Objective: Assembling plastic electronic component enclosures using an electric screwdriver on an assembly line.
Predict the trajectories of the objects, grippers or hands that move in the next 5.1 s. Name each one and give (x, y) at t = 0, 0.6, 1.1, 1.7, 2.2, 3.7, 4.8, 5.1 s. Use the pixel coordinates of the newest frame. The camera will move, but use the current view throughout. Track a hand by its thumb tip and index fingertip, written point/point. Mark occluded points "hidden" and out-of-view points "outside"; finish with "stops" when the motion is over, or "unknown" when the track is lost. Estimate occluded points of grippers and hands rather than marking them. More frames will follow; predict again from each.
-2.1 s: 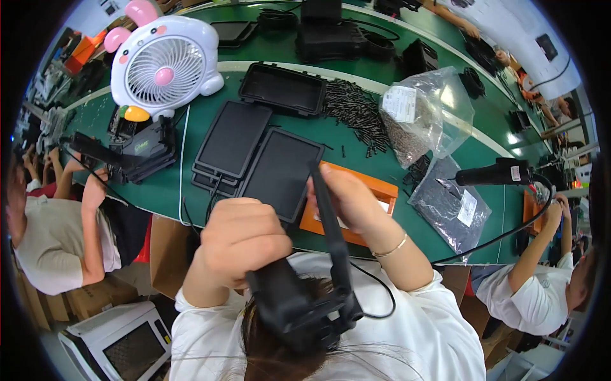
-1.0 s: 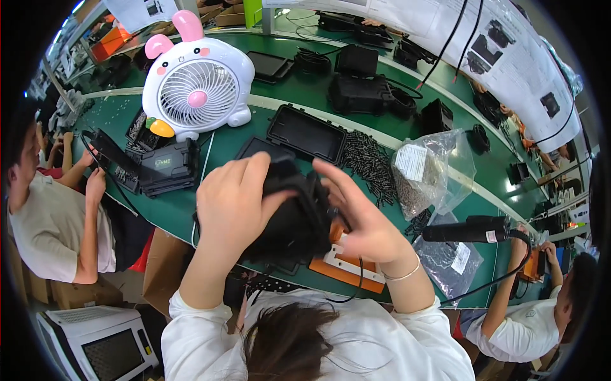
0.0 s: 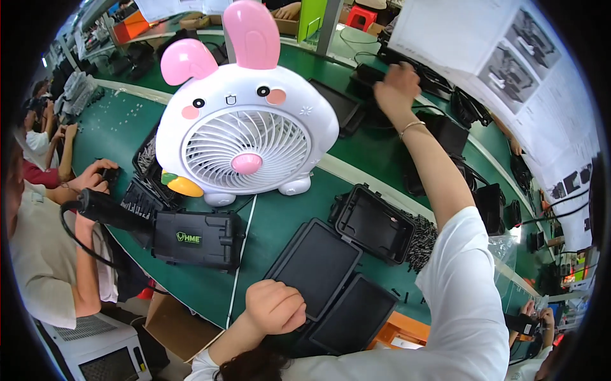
stack of black panels with cables: (336, 103) (329, 86) (404, 105) (353, 343) (351, 330) (338, 295) stops
black plastic enclosure case: (196, 238) (196, 238) (196, 238) (196, 238) (196, 238) (200, 224) outside (422, 375)
left hand: (301, 303)/(300, 301) (296, 304)/(293, 301) (289, 283)/(287, 285) (339, 328)/(321, 264) (318, 306)/(335, 289) (209, 213)/(197, 205) (433, 348)/(442, 331) (428, 348)/(430, 341)
right hand: (379, 84)/(392, 77) (333, 114)/(332, 95) (417, 93)/(419, 83) (368, 331)/(380, 293) (372, 324)/(379, 321) (438, 363)/(451, 362) outside/(460, 374) (435, 375)/(453, 367)

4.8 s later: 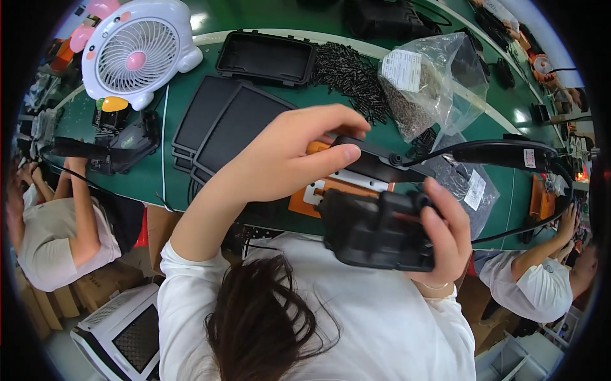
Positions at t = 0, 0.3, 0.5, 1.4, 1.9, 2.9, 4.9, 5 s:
black electric screwdriver: (504, 154) (504, 154) (504, 154) (504, 154) (504, 154) (553, 168) (493, 147) (493, 147)
black plastic enclosure case: (377, 231) (372, 212) (367, 204) (362, 213) (380, 212) (376, 206) (388, 220) (391, 241)
black panel with cable: (377, 162) (368, 163) (363, 174) (348, 179) (368, 175) (371, 170) (374, 173) (393, 187)
left hand: (347, 149)/(360, 128) (348, 156)/(357, 152) (340, 168)/(349, 158) (364, 130)/(366, 127) (369, 169)/(391, 162) (375, 178)/(380, 154) (357, 211)/(370, 193) (368, 222)/(382, 205)
right hand: (395, 224)/(421, 199) (393, 213)/(407, 187) (393, 214)/(401, 179) (380, 228)/(381, 195) (495, 176)/(522, 178) unknown

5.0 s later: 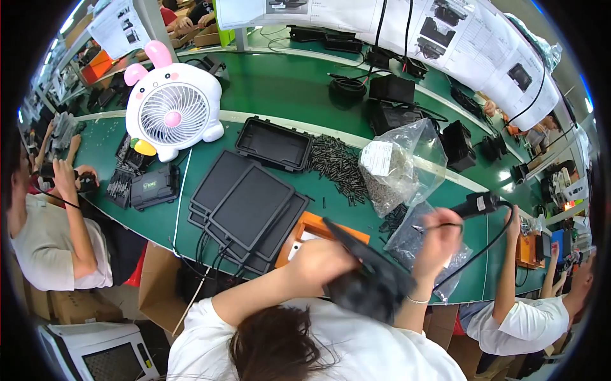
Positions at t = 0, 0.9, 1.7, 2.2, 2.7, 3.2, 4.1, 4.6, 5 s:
black plastic enclosure case: (365, 291) (334, 328) (296, 100) (299, 74) stops
black plastic enclosure case: hidden hidden (137, 177) (137, 177) (137, 177) (126, 174) (338, 262) (339, 260) (343, 256)
black panel with cable: hidden hidden (248, 200) (243, 205) (351, 230) (343, 233) (341, 230) (335, 235) (335, 235)
left hand: (346, 277)/(356, 262) (319, 268)/(315, 237) (220, 202)/(210, 193) (229, 245)/(226, 245) (155, 173)/(141, 163) (111, 176)/(110, 174) (325, 220)/(333, 215) (330, 192)/(331, 191) (338, 189)/(335, 182)
right hand: (429, 217)/(438, 211) (337, 197)/(316, 191) (315, 89)/(314, 95) (272, 204)/(233, 156) (381, 244)/(394, 224) (374, 259)/(395, 256) (366, 273)/(370, 242) (366, 268)/(364, 239) (357, 271)/(358, 243)

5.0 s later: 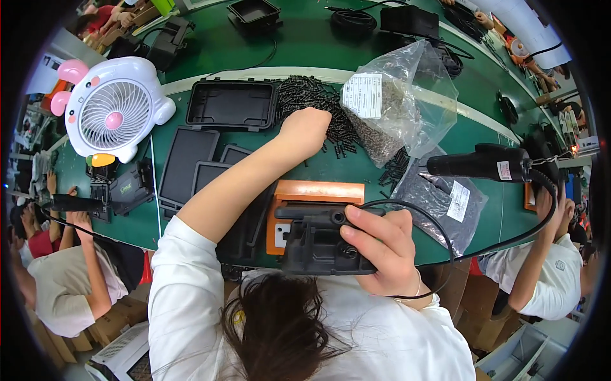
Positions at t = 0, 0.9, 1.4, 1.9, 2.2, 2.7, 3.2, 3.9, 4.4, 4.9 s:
black electric screwdriver: (479, 165) (479, 165) (479, 165) (510, 159) (528, 193) (471, 191) (433, 215) (477, 270) (513, 247) (486, 164)
black plastic enclosure case: (327, 246) (326, 246) (326, 256) (330, 257) (325, 254) (331, 248) (333, 247) (337, 242) (330, 241) (327, 227)
black panel with cable: (317, 211) (312, 210) (326, 212) (325, 214) (324, 215) (326, 212) (325, 213) (327, 206) (325, 199) (327, 187)
left hand: (323, 137)/(317, 130) (316, 134)/(317, 127) (327, 208)/(322, 207) (332, 218)/(344, 220) (330, 229)/(335, 180) (333, 231)/(324, 164) (335, 231)/(324, 164) (340, 220)/(331, 173) (332, 205)/(327, 164) (309, 227)/(309, 209)
right hand: (350, 252)/(344, 226) (356, 251)/(343, 225) (462, 193)/(471, 186) (529, 157)/(537, 144) unknown

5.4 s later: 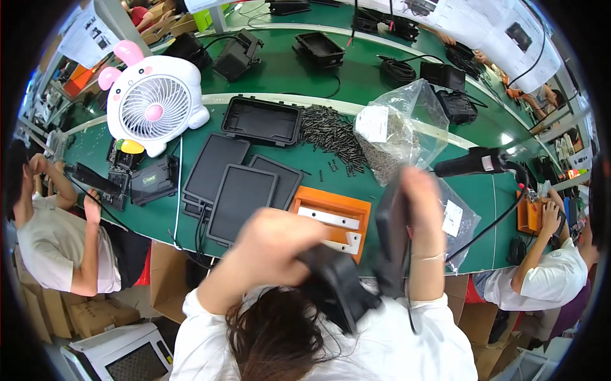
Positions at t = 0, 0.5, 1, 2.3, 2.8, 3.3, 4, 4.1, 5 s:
black electric screwdriver: (473, 164) (473, 164) (458, 176) (444, 225) (466, 216) (447, 193) stops
black plastic enclosure case: (334, 286) (363, 303) (280, 220) (309, 232) (311, 217) (377, 302) (368, 304) (335, 236) (282, 65)
black panel with cable: (391, 233) (358, 257) (274, 194) (287, 205) (279, 193) (333, 243) (366, 252) (311, 194) hidden
black panel with cable: hidden hidden hidden hidden hidden (224, 207) (224, 207) (226, 207) (242, 205)
left hand: (309, 256)/(316, 243) (335, 273)/(321, 260) (305, 225)/(307, 218) (335, 239)/(334, 233) (324, 226)/(325, 219) (333, 286)/(339, 279) (320, 263)/(314, 255) (277, 212)/(277, 197) (242, 251)/(236, 249)
right hand: (404, 176)/(398, 184) (296, 224)/(283, 217) (431, 169)/(462, 163) (436, 261)/(451, 191) (503, 221)/(483, 187) (430, 201)/(431, 194) (378, 202)/(386, 204) (389, 186)/(323, 153) (269, 89)/(253, 81)

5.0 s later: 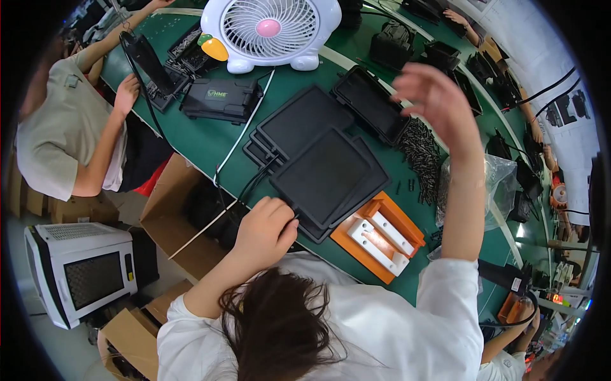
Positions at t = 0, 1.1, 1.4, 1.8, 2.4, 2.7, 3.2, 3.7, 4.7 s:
black plastic enclosure case: (221, 99) (210, 101) (391, 298) (418, 270) (408, 271) (400, 277) (398, 274) (402, 279) (421, 306)
black panel with cable: (320, 176) (425, 230) (425, 230) (422, 229) (411, 245) (406, 244) (406, 242) (414, 253) hidden
left hand: (294, 222)/(289, 217) (178, 84)/(183, 77) (389, 287)/(392, 269) (406, 212)/(409, 197) (395, 234)/(394, 232) (410, 188)/(414, 187) (422, 195)/(425, 194) (435, 246)/(454, 247) (441, 264)/(458, 257)
right hand: (431, 96)/(407, 71) (420, 272)/(433, 270) (389, 315)/(454, 272) (429, 281)/(461, 264) (418, 278)/(444, 258) (410, 283)/(439, 266) (411, 281)/(434, 263) (411, 279)/(437, 263) (423, 287)/(444, 281)

